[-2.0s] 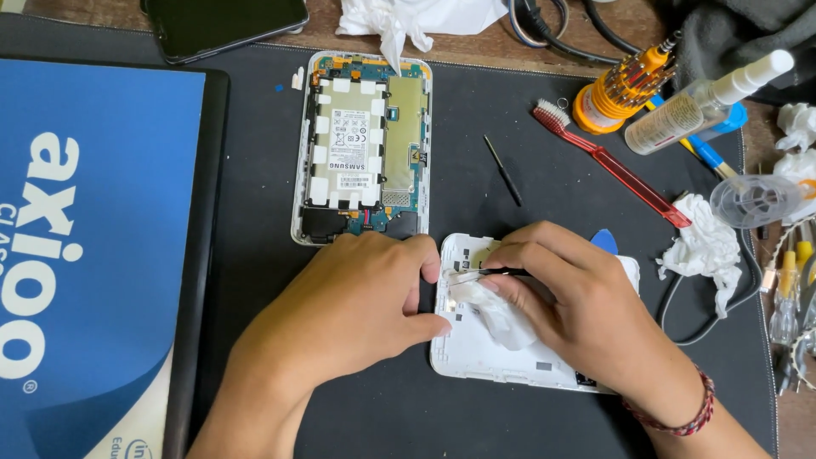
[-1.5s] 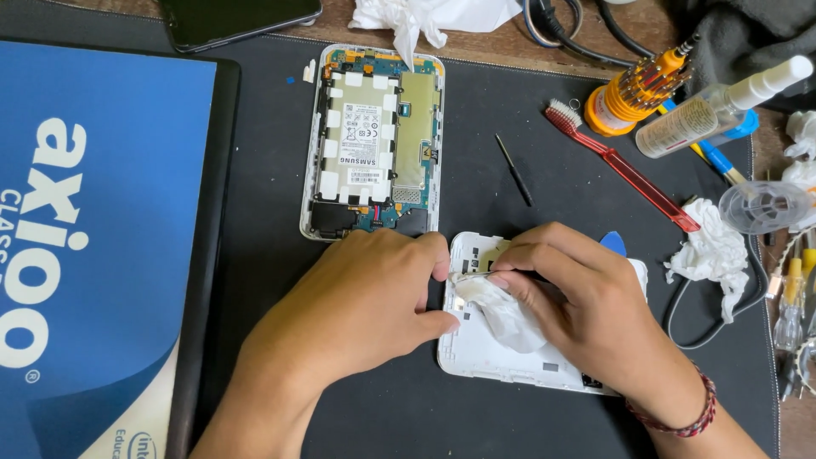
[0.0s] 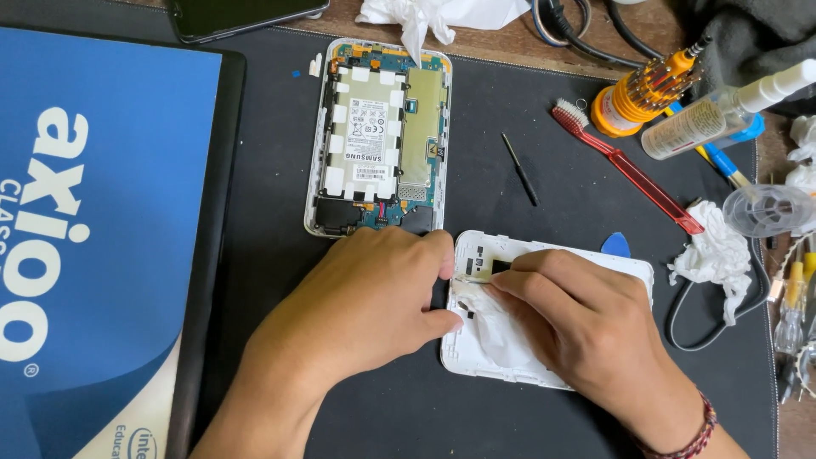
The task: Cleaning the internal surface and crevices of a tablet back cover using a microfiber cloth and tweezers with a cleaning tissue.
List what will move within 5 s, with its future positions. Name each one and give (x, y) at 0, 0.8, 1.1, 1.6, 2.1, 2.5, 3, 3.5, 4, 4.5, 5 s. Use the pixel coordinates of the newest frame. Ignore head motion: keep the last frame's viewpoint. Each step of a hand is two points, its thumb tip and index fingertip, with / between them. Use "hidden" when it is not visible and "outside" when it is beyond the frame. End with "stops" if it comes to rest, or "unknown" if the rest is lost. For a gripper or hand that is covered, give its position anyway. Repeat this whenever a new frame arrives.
white cleaning tissue: (497, 325) (530, 317) (510, 325) (507, 331) (506, 337) (503, 341) (531, 339) (519, 361) (510, 375) (510, 372) (515, 357)
curved black tweezers: (497, 284) (557, 275) (529, 284) (508, 289) (520, 295) (505, 297) (549, 290) (525, 314) (520, 328) (515, 324) (540, 306)
left hand: (447, 317)/(430, 286) (450, 319)/(434, 283) (450, 320)/(432, 284) (451, 320)/(433, 284) (453, 323)/(429, 285) (447, 356)/(433, 289) (447, 379)/(440, 288) (435, 375)/(440, 289) stops
right hand: (505, 289)/(501, 282) (532, 278)/(534, 274) (511, 288)/(509, 283) (502, 292)/(506, 285) (507, 300)/(503, 297) (499, 304)/(502, 296) (527, 294)/(521, 297) (502, 323)/(500, 318) (492, 338)/(489, 332) (490, 335)/(487, 329) (521, 318)/(514, 313)

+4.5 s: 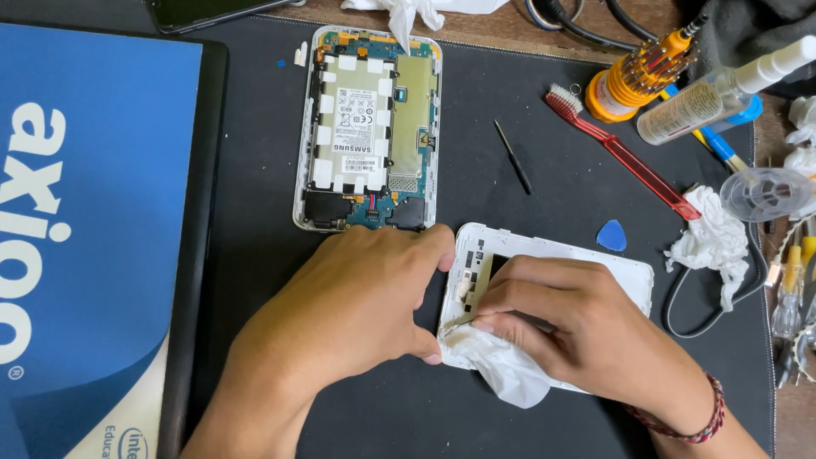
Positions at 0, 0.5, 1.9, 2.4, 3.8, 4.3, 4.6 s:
curved black tweezers: (507, 315) (533, 296) (504, 312) (503, 316) (521, 315) (508, 325) (500, 325)
right hand: (482, 326)/(480, 320) (514, 308)/(507, 304) (487, 316)/(482, 314) (487, 320)/(484, 323) (500, 319)/(496, 317) (485, 329)/(486, 327) (489, 328)/(489, 326)

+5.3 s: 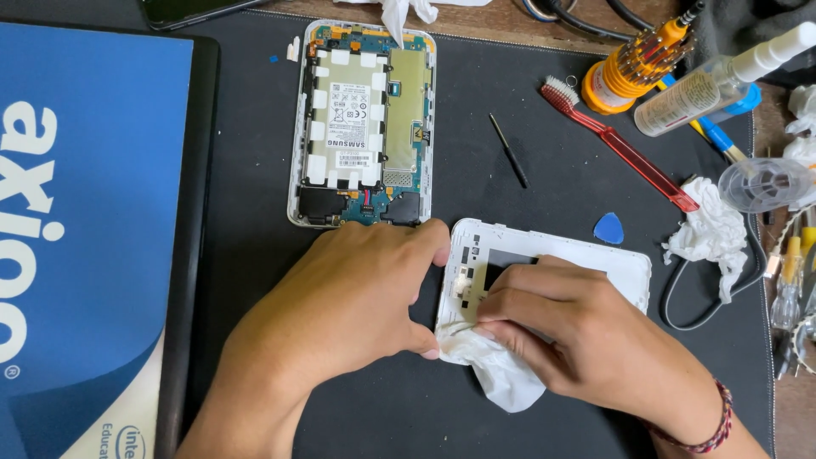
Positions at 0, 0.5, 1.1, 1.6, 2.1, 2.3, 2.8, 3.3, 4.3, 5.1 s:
white tablet back cover: (543, 305) (544, 304) (543, 305) (544, 305) (542, 304) (542, 305) (543, 305) (543, 306) (548, 305) (515, 260)
white cleaning tissue: (495, 363) (496, 363) (504, 356) (504, 350) (493, 365) (495, 368) (496, 366) (530, 338) (553, 326) (579, 250)
curved black tweezers: (502, 325) (503, 326) (534, 304) (520, 307) (491, 325) (492, 329) (507, 320) (558, 290) (600, 268) (613, 254)
left hand: (430, 361)/(428, 275) (427, 360)/(430, 274) (426, 362)/(429, 274) (427, 362)/(430, 275) (425, 358)/(428, 276) (425, 361)/(428, 277) (426, 357)/(429, 276) (425, 363)/(429, 271) (453, 373)/(471, 214) (450, 355)/(420, 197)
right hand: (482, 329)/(479, 326) (487, 331)/(483, 328) (504, 318)/(504, 320) (501, 312)/(499, 313) (482, 329)/(485, 325) (480, 333)/(485, 332) (480, 327)/(478, 327) (524, 295)/(524, 301) (592, 275)/(576, 262) (578, 258)/(568, 247)

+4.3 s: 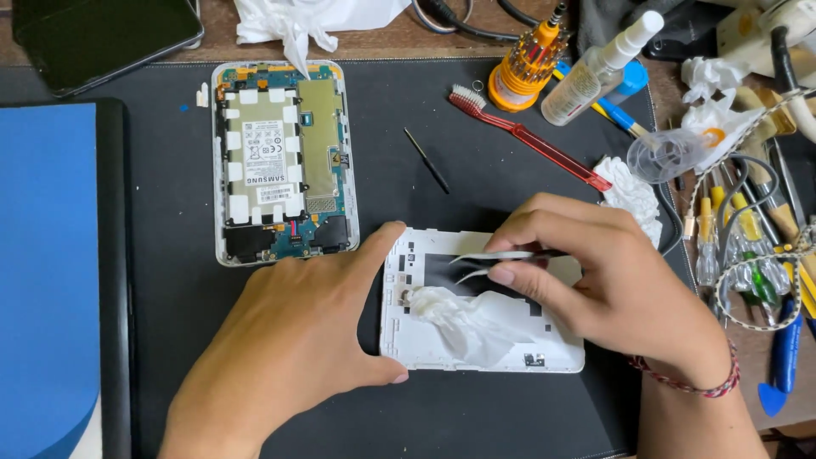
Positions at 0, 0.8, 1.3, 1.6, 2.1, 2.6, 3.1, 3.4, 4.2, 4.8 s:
white tablet back cover: (483, 301) (446, 263) (449, 261) (456, 275) (465, 283) stops
white cleaning tissue: (473, 323) (488, 247) (515, 305) (512, 300) (536, 337) hidden hidden hidden hidden (553, 325)
curved black tweezers: (507, 261) (518, 245) (517, 285) (525, 272) (520, 318) (469, 339) (467, 351) (460, 340) (490, 328) (538, 319)
left hand: (402, 382)/(401, 226) (397, 365)/(347, 217) (396, 364)/(353, 213) (398, 371)/(363, 219) (412, 373)/(383, 222) stops
right hand: (499, 269)/(488, 258) (488, 255)/(480, 245) (491, 297)/(496, 297) (492, 291)/(487, 291) (515, 324)/(499, 321) (475, 341)/(449, 334) (467, 343)/(446, 340) (464, 336)/(436, 330) (492, 325)/(493, 325) (542, 320)/(524, 311)

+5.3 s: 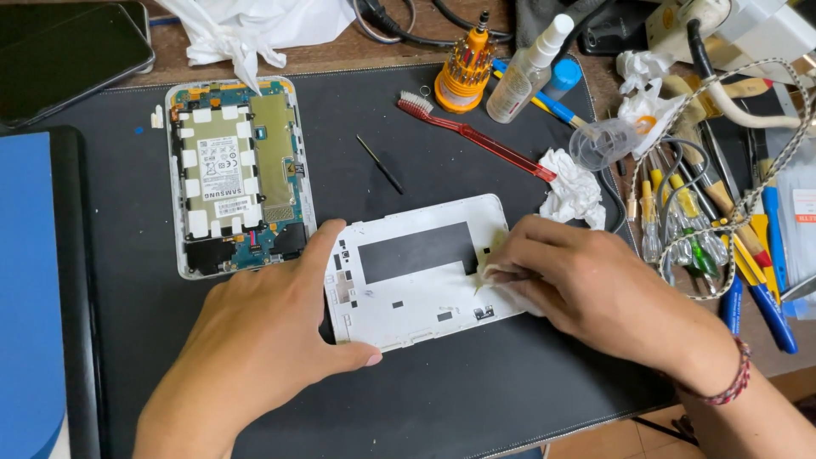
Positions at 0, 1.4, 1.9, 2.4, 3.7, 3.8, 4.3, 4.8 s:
curved black tweezers: (513, 277) (518, 282) (486, 306) (455, 304) (510, 263) (525, 242) (527, 281) (507, 278)
right hand: (499, 284)/(496, 280) (509, 288)/(496, 284) (481, 310)/(468, 313) (450, 313)/(442, 299) (485, 262)/(496, 259) (492, 246)/(495, 239) (515, 277)/(489, 268) (494, 274)/(478, 272)

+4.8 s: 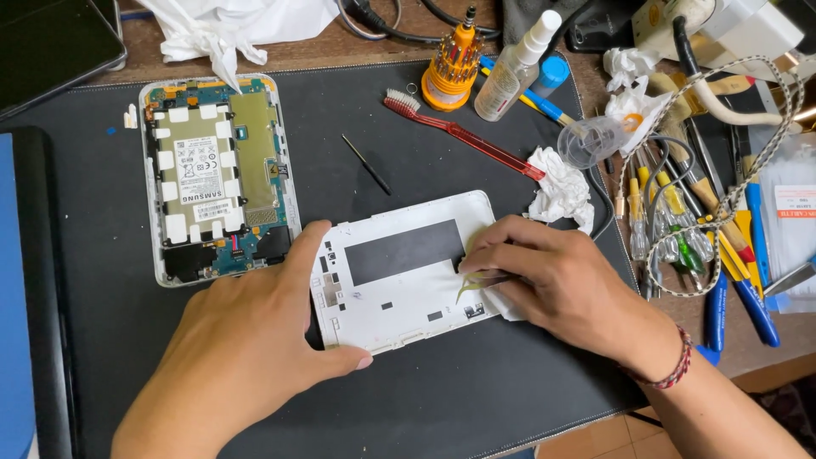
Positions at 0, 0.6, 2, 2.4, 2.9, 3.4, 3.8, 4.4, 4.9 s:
white tablet back cover: (411, 273) (411, 273) (377, 300) stops
white cleaning tissue: (504, 301) (520, 293) (498, 328) (479, 296) (470, 297) (470, 296) (479, 295) (488, 308) (493, 310)
curved black tweezers: (495, 279) (516, 257) (475, 301) (471, 255) (458, 268) (454, 255) (469, 253) (474, 272) (476, 272)
left hand: (365, 364)/(325, 228) (363, 363)/(323, 228) (415, 377)/(399, 240) (413, 382)/(393, 230) stops
right hand: (482, 275)/(466, 274) (497, 268)/(481, 254) (473, 304)/(462, 295) (458, 262)/(451, 250) (457, 271)/(446, 270) (438, 264)/(436, 264) (444, 265)/(435, 252) (452, 282)/(443, 278) (461, 278)/(451, 279)

